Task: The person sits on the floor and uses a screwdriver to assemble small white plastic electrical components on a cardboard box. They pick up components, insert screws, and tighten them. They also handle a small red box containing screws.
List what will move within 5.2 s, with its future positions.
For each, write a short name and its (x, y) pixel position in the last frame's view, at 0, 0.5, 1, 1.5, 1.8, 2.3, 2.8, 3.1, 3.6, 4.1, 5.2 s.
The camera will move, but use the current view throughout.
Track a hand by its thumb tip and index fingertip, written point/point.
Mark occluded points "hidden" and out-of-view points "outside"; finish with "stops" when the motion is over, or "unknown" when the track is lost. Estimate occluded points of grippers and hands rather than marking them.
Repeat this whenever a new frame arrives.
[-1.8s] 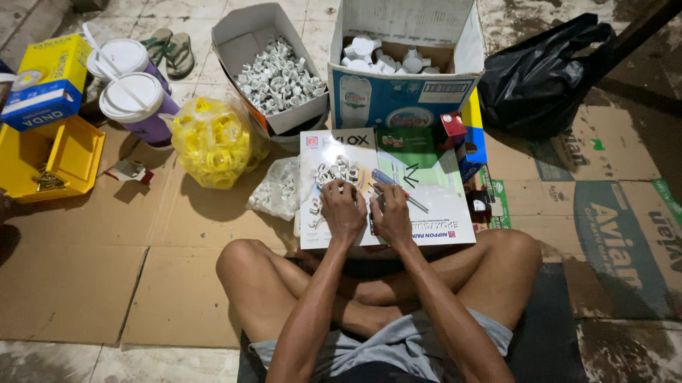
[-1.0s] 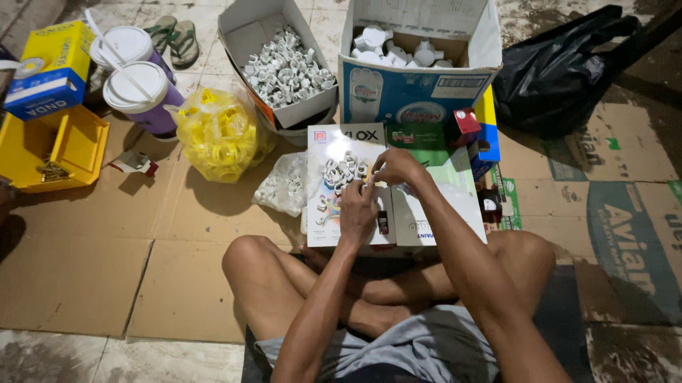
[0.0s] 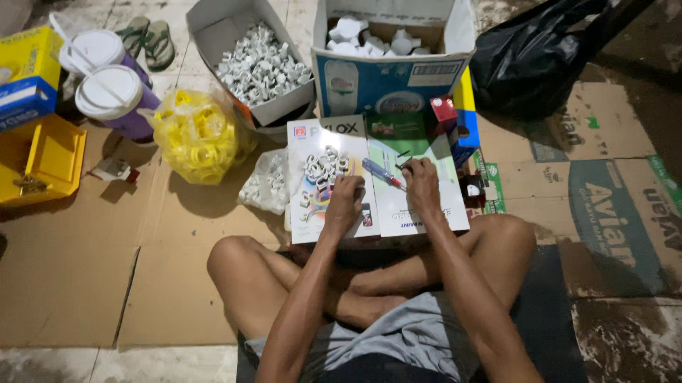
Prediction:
blue and red screwdriver: (388, 178) (388, 178) (388, 178) (388, 178) (388, 178) (388, 178) (388, 178) (392, 181) (381, 182) (378, 198) (379, 195)
small black screw: (403, 166) (398, 171) (366, 185) (364, 185) (362, 186) stops
right hand: (403, 169)/(405, 167) (400, 173)/(400, 170) (375, 182)/(370, 180) (371, 181)/(368, 179) (366, 177)/(363, 175) (365, 180)/(365, 176) (368, 189)/(367, 190) (393, 190)/(401, 171) (399, 194)/(395, 188) (392, 210)/(390, 211) (391, 207)/(390, 212)

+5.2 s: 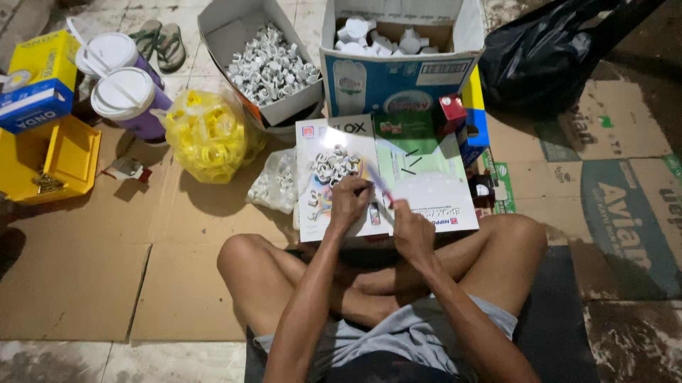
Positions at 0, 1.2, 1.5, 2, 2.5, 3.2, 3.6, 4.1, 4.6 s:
blue and red screwdriver: (386, 195) (388, 194) (386, 189) (385, 192) (386, 185) (374, 187) stops
white plastic cable clip: (358, 191) (357, 196) (357, 191) (358, 190) (356, 183) (374, 191) (372, 194) (373, 191) (360, 171)
left hand: (372, 190)/(373, 187) (370, 189)/(372, 185) (371, 189)/(373, 186) (369, 189)/(371, 184) (367, 181)/(366, 173) (356, 179)/(358, 173) (358, 186)/(354, 184) (357, 191)/(361, 177) (360, 189)/(357, 184)
right hand: (398, 207)/(397, 212) (402, 204)/(396, 212) (401, 202)/(394, 210) (400, 201)/(393, 211) (406, 196)/(404, 188) (374, 190)/(373, 183) (376, 194)/(377, 191) (369, 193)/(373, 177) (356, 174)/(360, 167)

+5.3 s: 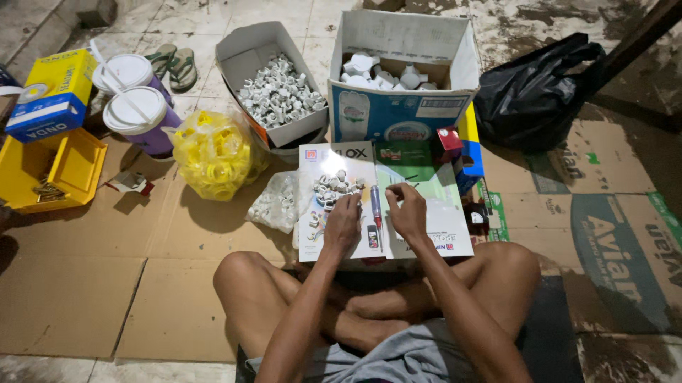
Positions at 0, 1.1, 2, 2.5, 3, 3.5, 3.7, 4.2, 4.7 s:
small black screw: hidden (396, 195) (376, 204) (374, 206) (367, 209) (363, 213) stops
left hand: (360, 214)/(360, 196) (364, 215)/(368, 204) (366, 215)/(366, 207) (366, 217)/(364, 204) (368, 218)/(367, 208) (367, 216)/(370, 211) stops
right hand: (389, 190)/(389, 188) (398, 199)/(391, 194) (375, 204)/(377, 201) (376, 206)/(377, 203) (373, 211)/(369, 208) (378, 227)/(386, 202) (388, 223)/(391, 208) (397, 221)/(391, 194) (388, 231)/(375, 208)

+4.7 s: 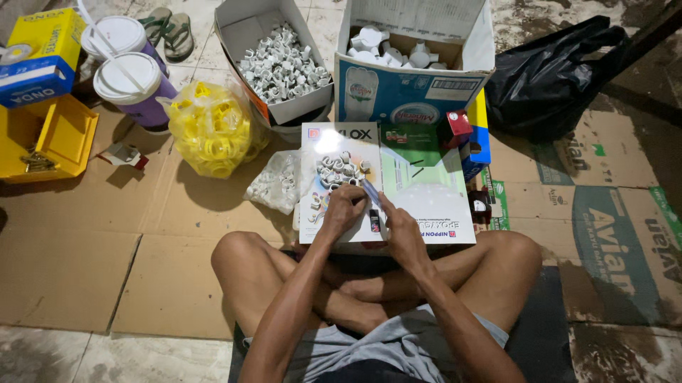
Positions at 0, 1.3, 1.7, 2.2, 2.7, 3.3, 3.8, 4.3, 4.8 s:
blue and red screwdriver: (378, 202) (386, 186) (381, 197) (380, 199) (396, 184) (396, 186) (401, 183) (391, 213) (397, 200)
white plastic cable clip: (356, 201) (356, 202) (357, 201) (356, 199) (355, 184) (349, 183) (360, 202) stops
left hand: (367, 200)/(371, 199) (368, 200)/(371, 196) (368, 200)/(372, 195) (368, 200)/(371, 196) (359, 186)/(360, 172) (353, 182)/(351, 170) (371, 203)/(376, 196) stops
right hand: (392, 217)/(380, 193) (397, 200)/(390, 194) (391, 206)/(385, 207) (388, 204)/(384, 213) (402, 191)/(402, 188) (399, 196)/(403, 191) (408, 196)/(406, 195) (397, 226)/(396, 228) (405, 218)/(400, 220)

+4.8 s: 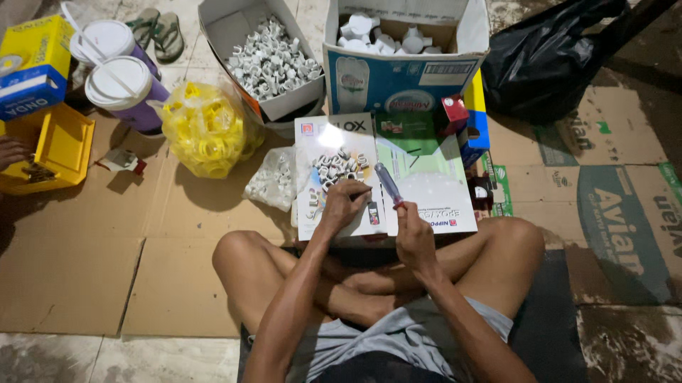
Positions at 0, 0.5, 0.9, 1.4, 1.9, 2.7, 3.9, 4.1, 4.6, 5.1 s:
blue and red screwdriver: (393, 191) (394, 188) (388, 195) (400, 166) stops
white plastic cable clip: (355, 196) (355, 195) (355, 196) (350, 173) (344, 166) hidden hidden hidden hidden hidden
small black screw: hidden hidden hidden hidden hidden hidden (416, 151) (416, 151) (410, 161) (388, 165)
left hand: (369, 195)/(372, 190) (366, 195)/(370, 189) (367, 194)/(371, 189) (355, 178)/(354, 165) (353, 170)/(348, 159) (286, 113)/(281, 103) (374, 188)/(375, 180) stops
right hand: (402, 210)/(398, 211) (402, 204)/(398, 206) (397, 208)/(393, 213) (406, 174)/(403, 184) (400, 177)/(403, 182) (394, 184)/(402, 178) (410, 166)/(420, 158) (413, 169)/(417, 160) (412, 167)/(417, 168) (391, 172)/(389, 153)

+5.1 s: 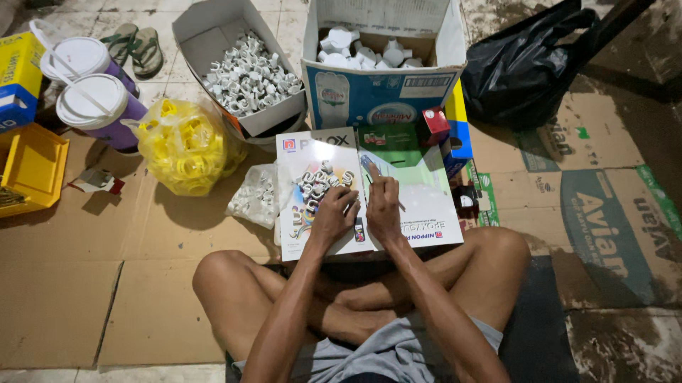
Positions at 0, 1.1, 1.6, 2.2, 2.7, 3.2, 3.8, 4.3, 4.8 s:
blue and red screwdriver: (378, 177) (378, 177) (378, 177) (381, 182) (374, 203) (366, 201) (366, 203) (365, 208) (363, 210)
small black screw: (369, 179) (353, 195) (354, 196) (351, 198) stops
right hand: (372, 186)/(369, 167) (358, 197)/(353, 191) (356, 195)/(357, 196) (376, 191)/(389, 175) (382, 213)/(379, 196) (377, 213)/(373, 187) (375, 214)/(372, 192) (372, 218)/(372, 200) (373, 221)/(370, 203)

